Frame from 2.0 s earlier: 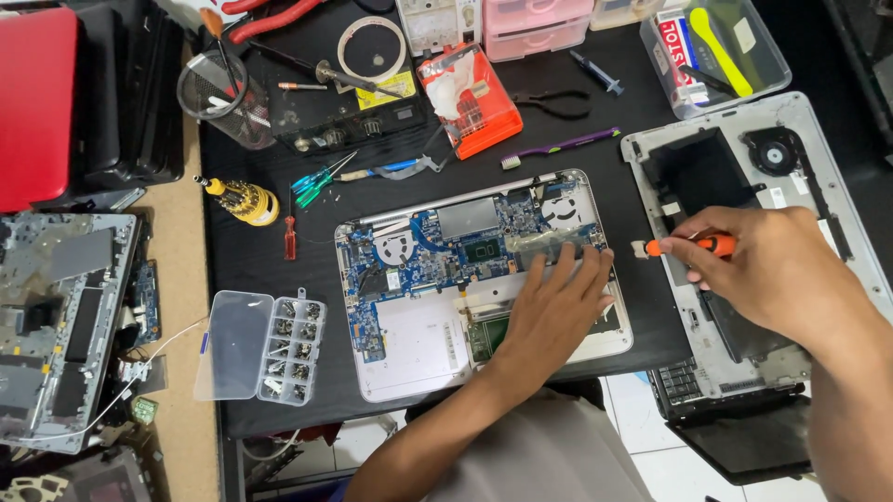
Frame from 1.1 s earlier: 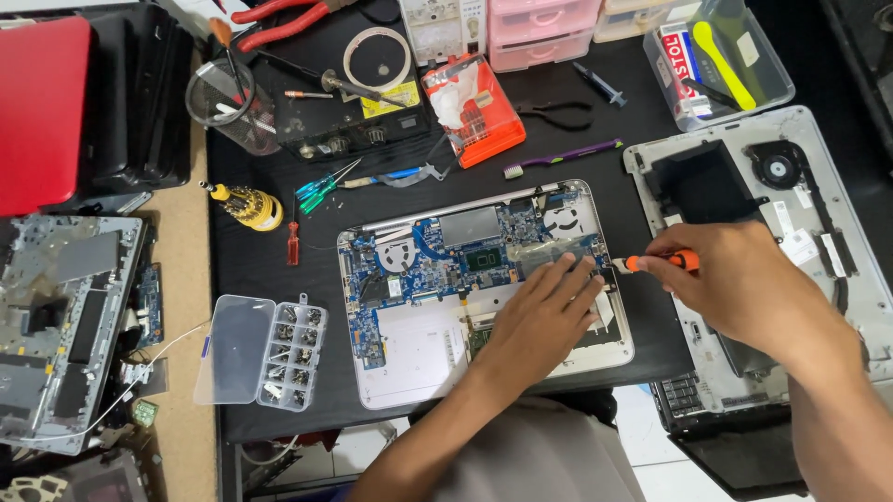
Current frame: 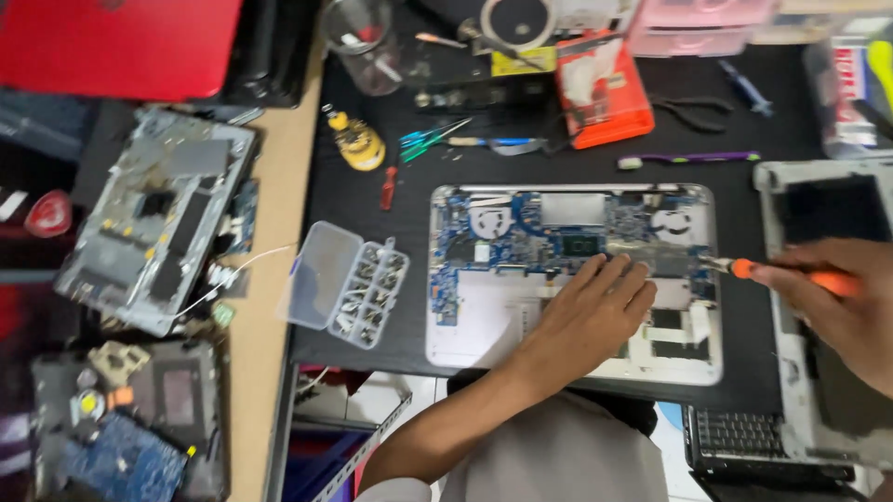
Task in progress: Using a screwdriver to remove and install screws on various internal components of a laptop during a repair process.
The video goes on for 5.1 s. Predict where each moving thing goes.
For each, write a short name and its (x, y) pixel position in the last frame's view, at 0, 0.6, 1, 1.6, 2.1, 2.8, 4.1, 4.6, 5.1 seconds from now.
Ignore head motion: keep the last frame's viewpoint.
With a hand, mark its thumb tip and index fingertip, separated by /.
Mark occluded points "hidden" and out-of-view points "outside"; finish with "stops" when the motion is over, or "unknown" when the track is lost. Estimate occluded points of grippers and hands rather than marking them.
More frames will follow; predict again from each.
orange and black screwdriver: (788, 275) (671, 322) (640, 330) (615, 310) (606, 312) (548, 320) (447, 295) hidden hidden
left hand: (631, 304)/(647, 288) (463, 313)/(470, 298) (458, 321)/(444, 251) (497, 302)/(484, 242) (402, 281)/(394, 259) (442, 336)/(408, 330) (450, 322)/(425, 305) (443, 323)/(423, 336) (441, 323)/(417, 327)
right hand: (761, 272)/(770, 275) (657, 319)/(657, 310) (627, 332)/(625, 322) (603, 305)/(602, 306) (596, 315)/(598, 303) (542, 323)/(540, 313) (441, 302)/(453, 297) (423, 315)/(445, 331) (434, 318)/(456, 321)

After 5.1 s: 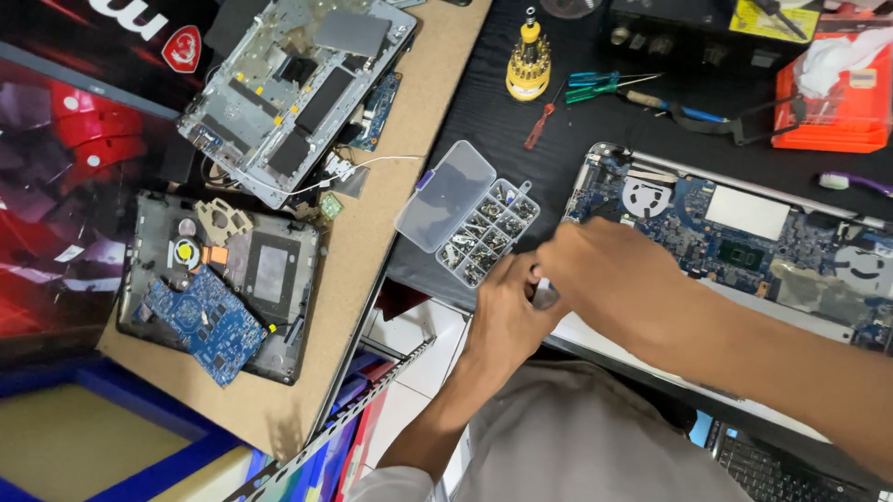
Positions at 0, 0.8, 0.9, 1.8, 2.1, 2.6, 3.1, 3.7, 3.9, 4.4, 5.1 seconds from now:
left hand: (562, 289)/(538, 285) (671, 374)/(661, 367) (669, 382)/(650, 355) (669, 367)/(661, 374) (703, 370)/(697, 387) (706, 372)/(695, 377) (722, 380)/(704, 386) (714, 373)/(700, 370) (704, 367)/(692, 374) (697, 360)/(694, 372) (685, 355)/(690, 364)
right hand: (558, 282)/(583, 292) outside outside (689, 422)/(687, 391) (702, 417)/(687, 413) (688, 419)/(686, 433) (683, 417)/(685, 427) (720, 413)/(739, 404) (719, 411)/(738, 401) (749, 413)/(760, 390) (743, 415)/(752, 401)

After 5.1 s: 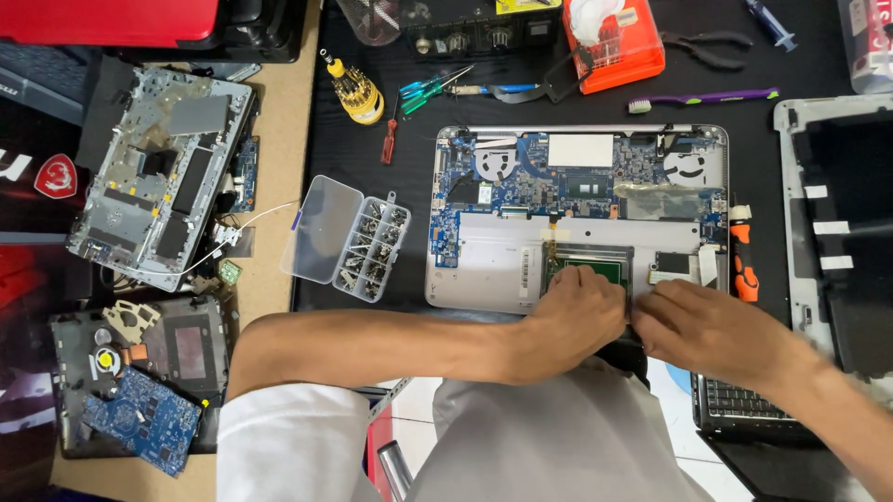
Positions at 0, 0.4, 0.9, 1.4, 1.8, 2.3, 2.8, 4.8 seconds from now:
silver laptop with exposed blue motherboard: (579, 222) (578, 222) (579, 228) (580, 227) (592, 216) (572, 146) (576, 132) (580, 124)
left hand: (580, 297)/(588, 304) (586, 300)/(597, 303) (583, 299)/(579, 313) (601, 307)/(586, 306) (604, 260)/(592, 278) outside outside outside
right hand: (641, 333)/(642, 317) (656, 315)/(656, 332) (658, 378)/(632, 369) (614, 373)/(576, 359) (567, 349)/(559, 331) (559, 342)/(543, 312) (560, 341)/(542, 307) unknown

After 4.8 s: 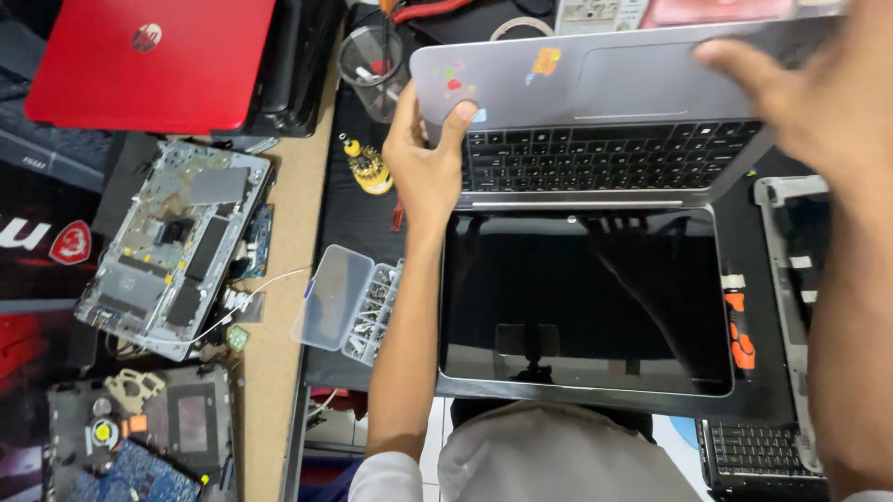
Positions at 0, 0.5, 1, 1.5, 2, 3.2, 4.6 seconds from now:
orange and black screwdriver: (738, 328) (738, 328) (738, 328) (738, 328) hidden hidden (742, 355)
silver laptop with exposed blue motherboard: (580, 212) (587, 212) (590, 215) (596, 252) (604, 281) (589, 292) (577, 288)
left hand: (468, 102)/(437, 69) (469, 99)/(442, 73) (467, 112)/(433, 90) (454, 212)/(440, 207) (437, 285)/(442, 287) (537, 371)/(508, 392) (624, 414)/(657, 346)

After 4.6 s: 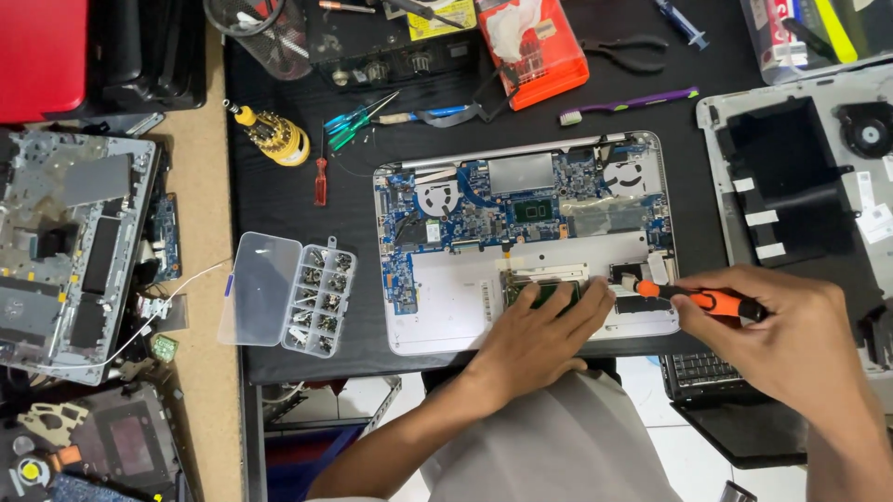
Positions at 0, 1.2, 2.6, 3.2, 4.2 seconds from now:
orange and black screwdriver: (691, 296) (650, 286) (625, 281) (617, 286) (630, 284)
left hand: (584, 364)/(609, 294) (569, 324)/(607, 298) (571, 326)/(605, 297) (580, 327)/(606, 298) (578, 328)/(609, 299)
right hand: (681, 308)/(683, 287) (645, 292)/(650, 295) (625, 296)/(624, 270) (636, 304)/(615, 279) (632, 308)/(628, 269)

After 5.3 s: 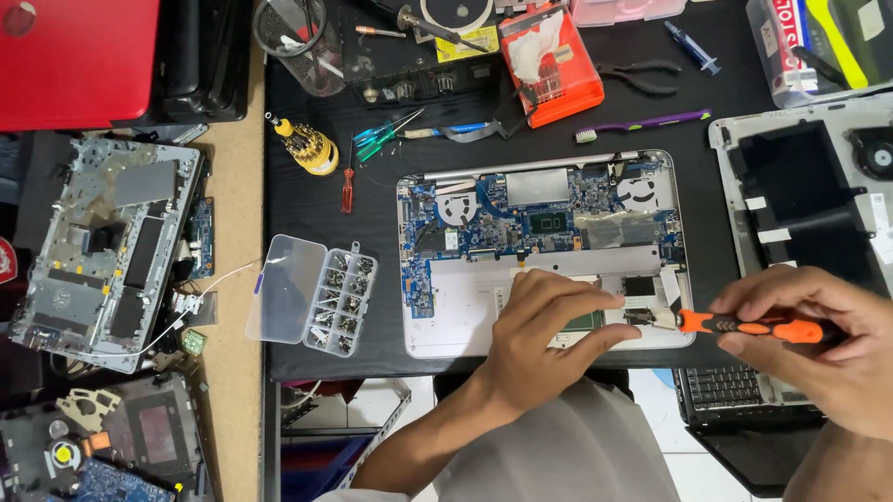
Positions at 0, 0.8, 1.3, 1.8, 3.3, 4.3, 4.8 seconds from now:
orange and black screwdriver: (746, 326) (733, 329) (726, 328) (700, 297) (726, 326) (719, 328) (716, 325)
left hand: (635, 332)/(615, 301) (611, 318)/(610, 312) (611, 324)/(606, 300) (626, 369)/(631, 318) (609, 329)/(595, 305) (598, 314)/(595, 304) (595, 315)/(596, 305)
right hand: (725, 342)/(747, 320) (714, 349)/(732, 326) (708, 348)/(726, 325) (693, 309)/(692, 289) (708, 341)/(688, 330) (701, 342)/(694, 336) (699, 343)/(686, 331)

